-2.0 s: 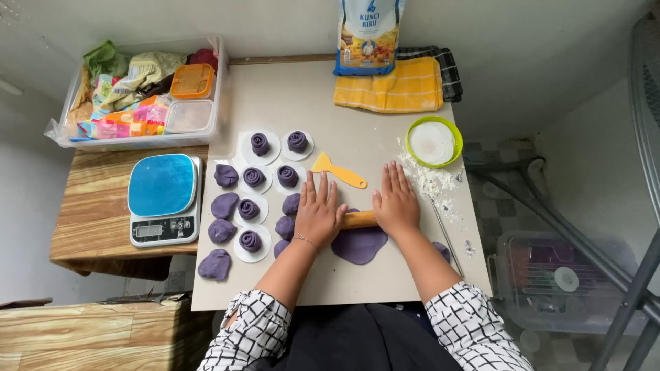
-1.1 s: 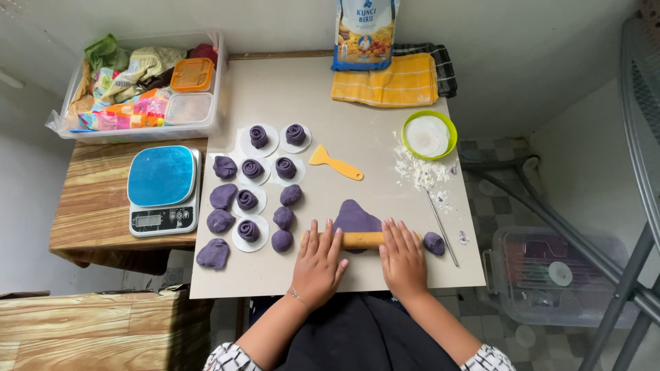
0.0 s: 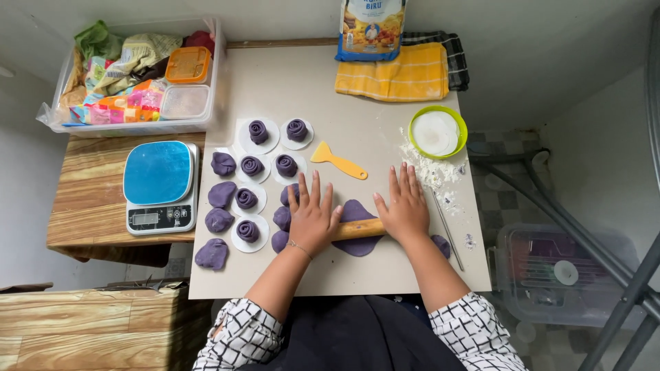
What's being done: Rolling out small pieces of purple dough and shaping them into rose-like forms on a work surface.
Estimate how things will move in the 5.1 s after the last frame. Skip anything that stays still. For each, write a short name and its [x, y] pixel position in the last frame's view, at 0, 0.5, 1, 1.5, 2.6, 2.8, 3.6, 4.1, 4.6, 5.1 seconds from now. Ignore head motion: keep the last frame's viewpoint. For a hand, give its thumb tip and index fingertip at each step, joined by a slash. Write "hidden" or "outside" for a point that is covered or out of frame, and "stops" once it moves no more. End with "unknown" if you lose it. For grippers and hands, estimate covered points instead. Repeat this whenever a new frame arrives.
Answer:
wooden rolling pin: [359, 229] [364, 251] [364, 249] [360, 230] [360, 227] [358, 221] [362, 230] [358, 219] [360, 223] [364, 236]
left hand: [342, 208]/[330, 186] [349, 254]/[340, 225] [349, 251]/[339, 224] [347, 215]/[335, 195] [345, 208]/[334, 187] [341, 195]/[332, 174] [346, 220]/[336, 197] [341, 192]/[332, 171] [343, 203]/[332, 181] [348, 229]/[337, 205]
right hand: [375, 195]/[393, 169] [388, 239]/[397, 215] [388, 237]/[397, 214] [383, 201]/[393, 177] unknown

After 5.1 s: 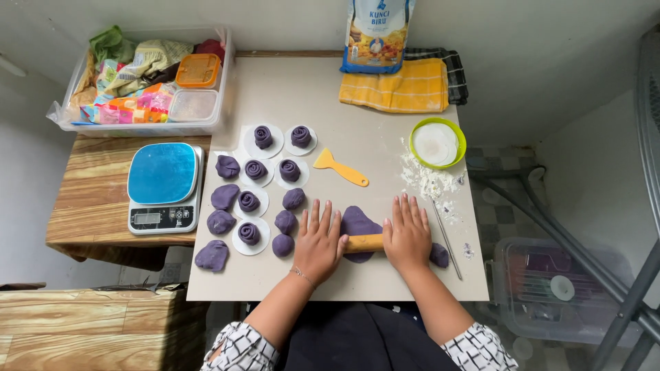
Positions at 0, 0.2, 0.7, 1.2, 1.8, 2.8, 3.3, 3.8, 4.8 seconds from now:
wooden rolling pin: [364, 243] [361, 231] [361, 232] [362, 242] [358, 228] [359, 218] [360, 227] [358, 210] [367, 224]
left hand: [348, 236]/[338, 212] [346, 209]/[335, 189] [345, 214]/[333, 192] [348, 238]/[337, 214] [341, 206]/[329, 184] [347, 209]/[331, 182] [348, 229]/[333, 200] [346, 192]/[327, 168] [348, 234]/[332, 205]
right hand: [386, 222]/[395, 200] [382, 198]/[396, 177] [381, 201]/[396, 180] [387, 223]/[396, 199] [379, 191]/[393, 170] [380, 199]/[393, 177] [382, 215]/[393, 194] [373, 180]/[390, 158] [354, 238]/[352, 218]

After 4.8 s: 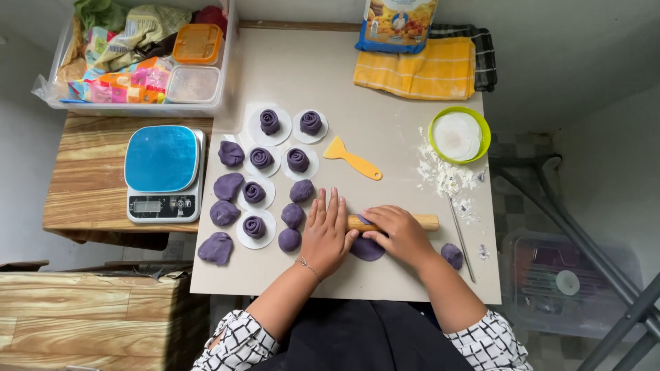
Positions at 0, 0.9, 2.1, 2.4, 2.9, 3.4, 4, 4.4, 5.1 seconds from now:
wooden rolling pin: [378, 222] [377, 223] [369, 206] [368, 199] [370, 224] [378, 230] stops
left hand: [358, 232]/[342, 200] [360, 233]/[343, 202] [358, 193]/[341, 170] [356, 179]/[339, 158] [363, 237]/[351, 206] [358, 217]/[352, 190] [361, 226]/[351, 201] [361, 221]/[350, 197] [363, 219]/[349, 191]
right hand: [364, 236]/[363, 215] [365, 199]/[371, 203] [386, 173]/[393, 150] [381, 159]/[387, 135] [386, 210]/[388, 185] [408, 197]/[416, 172] [398, 207]/[408, 182] [399, 203]/[411, 178] [398, 202]/[413, 176]

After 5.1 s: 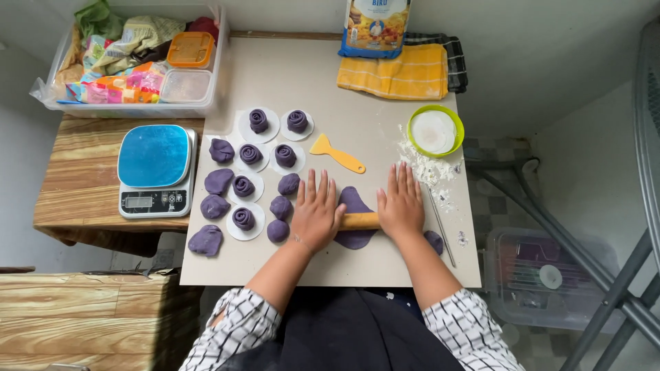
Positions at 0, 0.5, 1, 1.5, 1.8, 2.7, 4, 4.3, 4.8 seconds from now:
left hand: [346, 206]/[333, 181] [347, 223]/[335, 196] [346, 197]/[331, 175] [348, 228]/[337, 201] [349, 216]/[336, 192] [346, 191]/[331, 172] [335, 210]/[327, 183] [333, 187]/[327, 163] [339, 207]/[331, 182]
right hand: [380, 192]/[393, 167] [381, 207]/[394, 182] [378, 185]/[391, 161] [383, 215]/[394, 192] [383, 204]/[394, 180] [377, 181]/[391, 159] [382, 192]/[391, 171] [381, 170]/[386, 152] [382, 192]/[391, 172]

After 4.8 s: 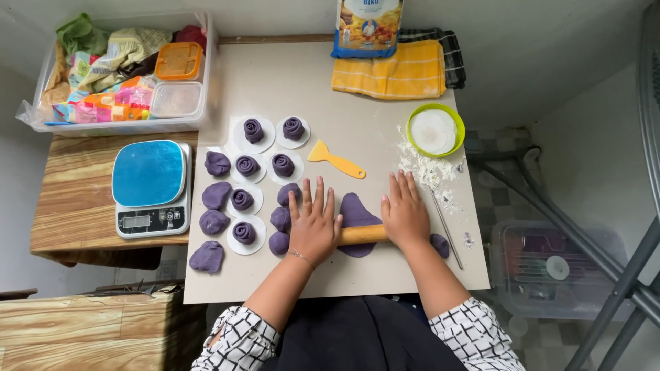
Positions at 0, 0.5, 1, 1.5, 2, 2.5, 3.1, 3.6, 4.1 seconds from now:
wooden rolling pin: [360, 234] [364, 250] [362, 235] [362, 239] [364, 258] [361, 231] [365, 232] stops
left hand: [341, 216]/[332, 191] [347, 250]/[338, 223] [344, 218]/[332, 194] [346, 228]/[334, 203] [351, 269]/[340, 236] [346, 208]/[331, 186] [343, 215]/[332, 195] stops
right hand: [385, 198]/[392, 176] [389, 233]/[395, 209] [384, 201]/[396, 175] [383, 211]/[393, 184] [389, 244]/[396, 218] [382, 192]/[393, 166] [362, 242]/[362, 228] [356, 242]/[358, 236] [359, 263]/[360, 261]

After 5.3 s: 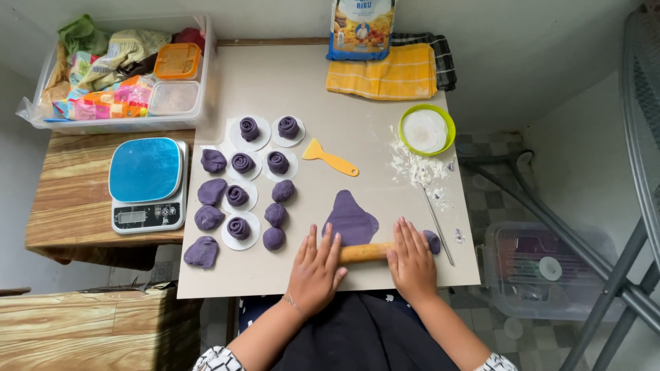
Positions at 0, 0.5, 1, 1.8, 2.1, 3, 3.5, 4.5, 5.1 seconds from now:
wooden rolling pin: [364, 251] [358, 231] [360, 243] [356, 231] [356, 231] [350, 209] [349, 207] [350, 214] [345, 195]
left hand: [348, 268]/[339, 236] [343, 220]/[329, 197] [346, 250]/[336, 220] [349, 230]/[334, 197] [340, 245]/[335, 219] [340, 200]/[322, 175] [340, 202]/[324, 176] [344, 223]/[328, 193] [334, 177]/[317, 154]
right hand: [390, 251]/[395, 225] [381, 207]/[389, 183] [386, 230]/[394, 208] [378, 206]/[390, 184] [376, 231]/[388, 207] [366, 187]/[378, 162] [366, 187]/[379, 164] [368, 203]/[380, 178] [357, 165]/[372, 141]

